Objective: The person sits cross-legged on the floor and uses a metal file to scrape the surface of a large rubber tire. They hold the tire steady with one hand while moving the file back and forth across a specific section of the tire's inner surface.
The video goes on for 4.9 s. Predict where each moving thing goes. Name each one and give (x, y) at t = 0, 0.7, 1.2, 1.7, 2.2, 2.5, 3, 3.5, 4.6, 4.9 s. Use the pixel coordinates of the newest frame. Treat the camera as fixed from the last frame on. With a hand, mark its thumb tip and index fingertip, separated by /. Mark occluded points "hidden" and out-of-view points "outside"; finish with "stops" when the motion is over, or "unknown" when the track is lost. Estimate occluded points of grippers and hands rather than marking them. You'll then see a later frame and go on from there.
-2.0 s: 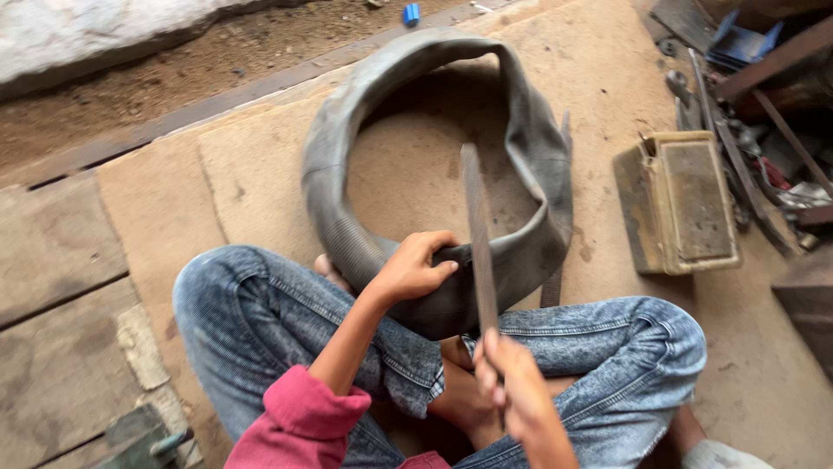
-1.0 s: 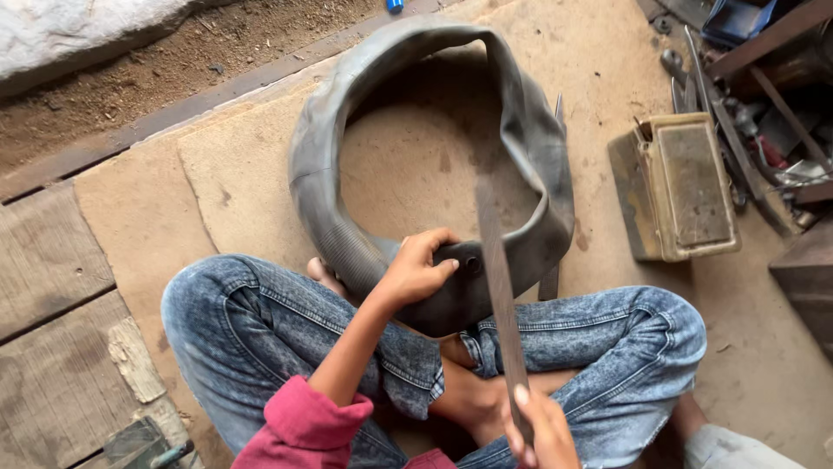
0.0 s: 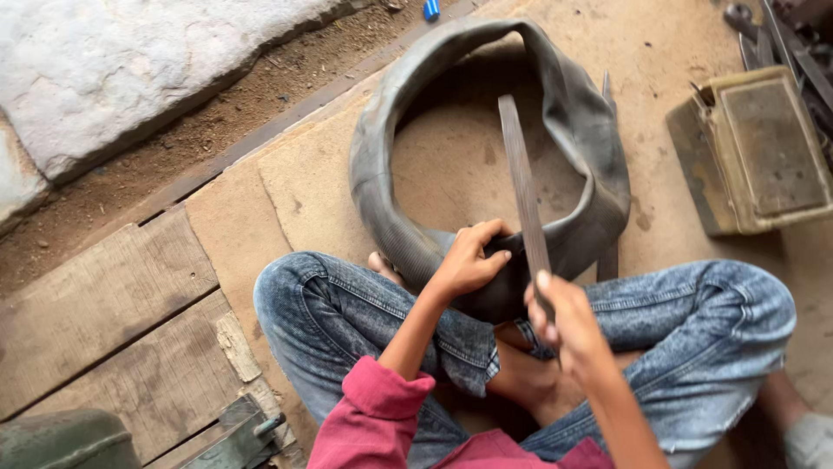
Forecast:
long flat metal file: (528, 219) (525, 281) (539, 309) (537, 225) (523, 211) (548, 291) (558, 214) (530, 200) (538, 300) (535, 193)
gray rubber tire inner tube: (491, 169) (480, 166) (476, 164) (475, 165) (475, 166) (472, 163) (487, 164) (489, 158) (485, 157) (476, 155)
left hand: (506, 256)/(508, 237) (494, 252)/(497, 232) (498, 248)/(501, 228) (499, 247)/(503, 228) (500, 250)/(503, 232) (499, 245)/(505, 228) (506, 248)/(513, 234) (510, 244)/(514, 231) (509, 237)/(512, 223) (506, 232)/(513, 223)
right hand: (545, 278)/(534, 302) (545, 351)/(533, 375) (569, 377)/(554, 402) (558, 299)/(545, 321) (539, 275)/(527, 296) (575, 364)/(562, 398) (568, 284)/(552, 310) (538, 269)/(525, 290) (554, 369)/(540, 390) (549, 265)/(531, 290)

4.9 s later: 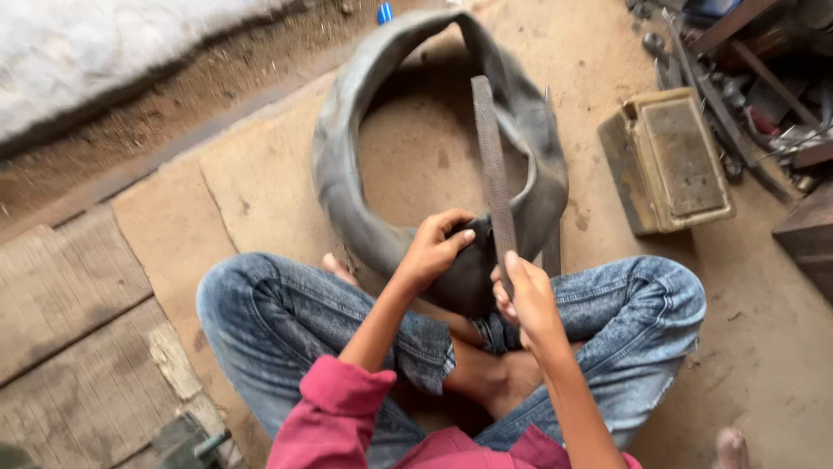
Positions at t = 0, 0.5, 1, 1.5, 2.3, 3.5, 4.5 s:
long flat metal file: (497, 198) (496, 246) (499, 313) (519, 253) (512, 303) (509, 261) (503, 241)
right hand: (513, 267)/(497, 292) (500, 316)/(494, 338) (518, 380)/(505, 402) (539, 334)/(526, 361) (532, 371)/(518, 383) (536, 342)/(529, 371) (518, 304)/(512, 338)

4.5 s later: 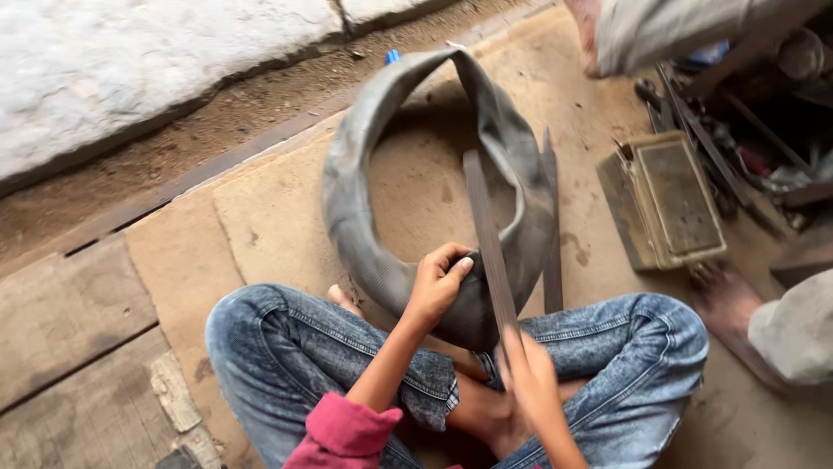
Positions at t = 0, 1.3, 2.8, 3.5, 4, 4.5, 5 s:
long flat metal file: (495, 267) (487, 229) (506, 227) (523, 280) (512, 226) (511, 233) (504, 267)
gray rubber tire inner tube: (437, 198) (438, 206) (440, 208) (441, 213) (445, 208) (444, 214) (449, 220)
left hand: (470, 261)/(476, 258) (466, 268)/(472, 267) (480, 299)/(492, 277) (481, 299)/(486, 274) (485, 300)/(494, 278) (483, 301)/(487, 282) (487, 308)/(490, 288)
right hand: (510, 330)/(504, 365) (503, 273)/(493, 300) (529, 296)/(518, 326) (549, 350)/(537, 384) (530, 277)/(521, 310) (524, 280)/(512, 305) (520, 333)/(512, 359)

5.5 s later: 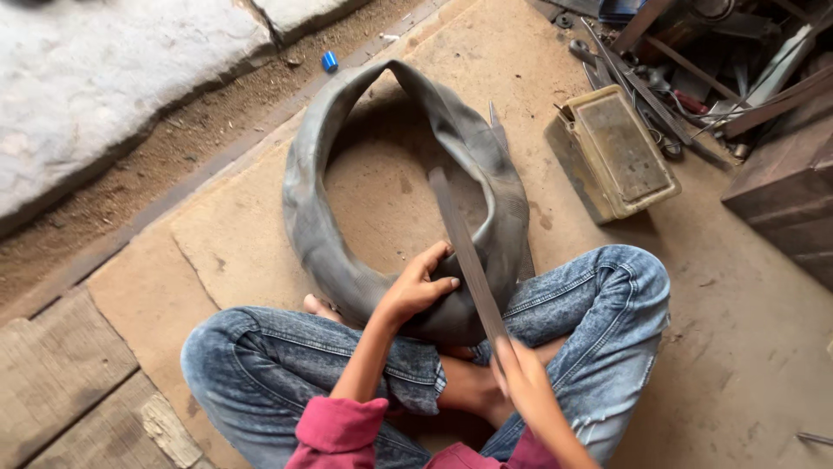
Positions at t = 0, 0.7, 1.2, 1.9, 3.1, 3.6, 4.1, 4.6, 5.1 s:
long flat metal file: (476, 279) (465, 229) (474, 260) (467, 276) (461, 239) (475, 282) (493, 320) (483, 293) (479, 227)
left hand: (456, 284)/(463, 255) (459, 287)/(453, 270) (455, 277)/(449, 258) (459, 278)/(465, 258) (458, 273)/(460, 258) (455, 272)/(454, 258) (452, 272)/(456, 257) (454, 273)/(456, 258) (465, 282)/(465, 269)
right hand: (503, 344)/(499, 373) (489, 290)/(488, 309) (500, 320)/(502, 328) (500, 342)/(497, 366) (493, 305)/(488, 325) (515, 352)/(510, 381) (533, 384)/(526, 412) (520, 352)/(515, 384) (512, 287)/(504, 315)

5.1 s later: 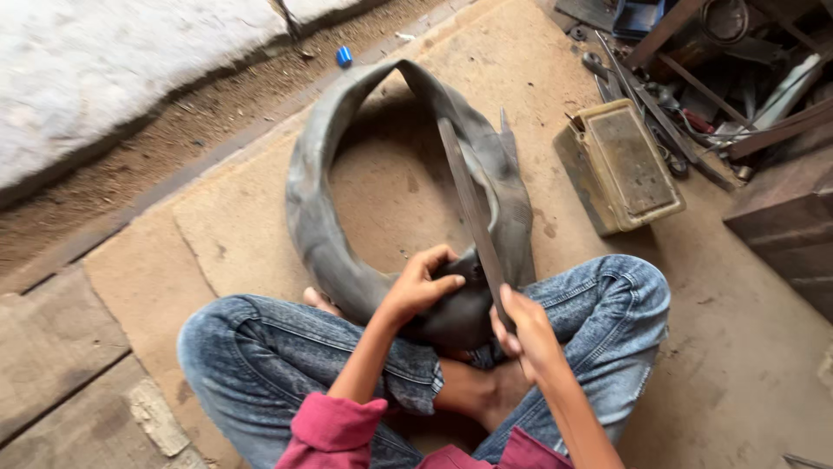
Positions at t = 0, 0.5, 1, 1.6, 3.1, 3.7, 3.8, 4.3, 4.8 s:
long flat metal file: (478, 228) (461, 210) (474, 257) (472, 255) (494, 305) (499, 286) (512, 338) (515, 262) (536, 338)
gray rubber tire inner tube: (409, 203) (404, 201) (411, 199) (411, 207) (406, 201) (403, 197) (402, 197) (405, 215) (426, 206)
left hand: (461, 282)/(461, 269) (457, 283)/(455, 273) (464, 278)/(454, 268) (467, 288)/(456, 275) (462, 276)/(463, 265) (458, 279)/(457, 269) (458, 276)/(457, 266) (479, 300)/(471, 287) (469, 314)/(483, 284)
right hand: (508, 288)/(498, 315) (489, 278)/(480, 305) (498, 329)/(489, 358) (505, 315)/(499, 350) (530, 371)/(527, 410) (531, 360)/(523, 392) (550, 410)/(541, 436) (541, 315)/(531, 348) (575, 441)/(564, 459)

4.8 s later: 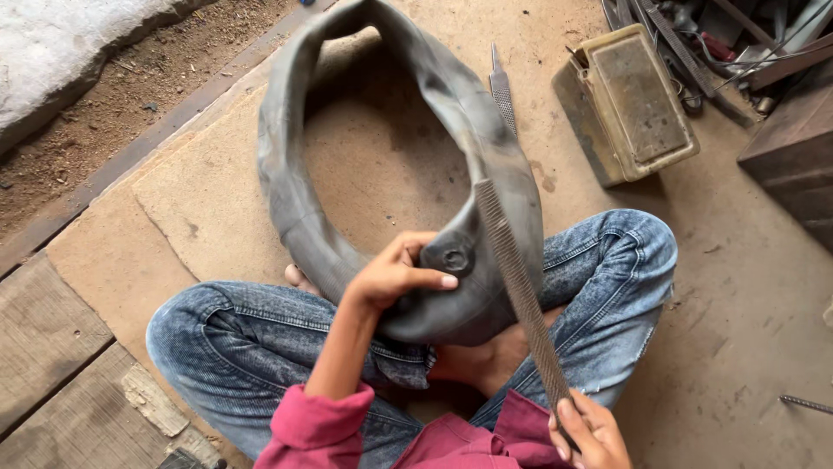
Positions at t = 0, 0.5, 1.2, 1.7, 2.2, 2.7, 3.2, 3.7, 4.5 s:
long flat metal file: (525, 302) (496, 310) (466, 242) (500, 310) (508, 301) (476, 218) (439, 211) (494, 269) (491, 293)
left hand: (451, 287)/(466, 253) (463, 279)/(475, 250) (466, 279)/(471, 255) (463, 277)/(461, 258) (465, 272)/(461, 261) (470, 274)/(459, 266) (466, 275)/(473, 251) (469, 279)/(471, 266) (453, 268)/(456, 252)
right hand: (564, 404)/(553, 421) (541, 383)/(534, 405) (510, 319)/(509, 349) (544, 380)/(539, 406) (553, 367)/(547, 397) (537, 295)/(529, 328) (493, 277)/(489, 307) (546, 331)/(542, 374) (534, 370)/(524, 388)

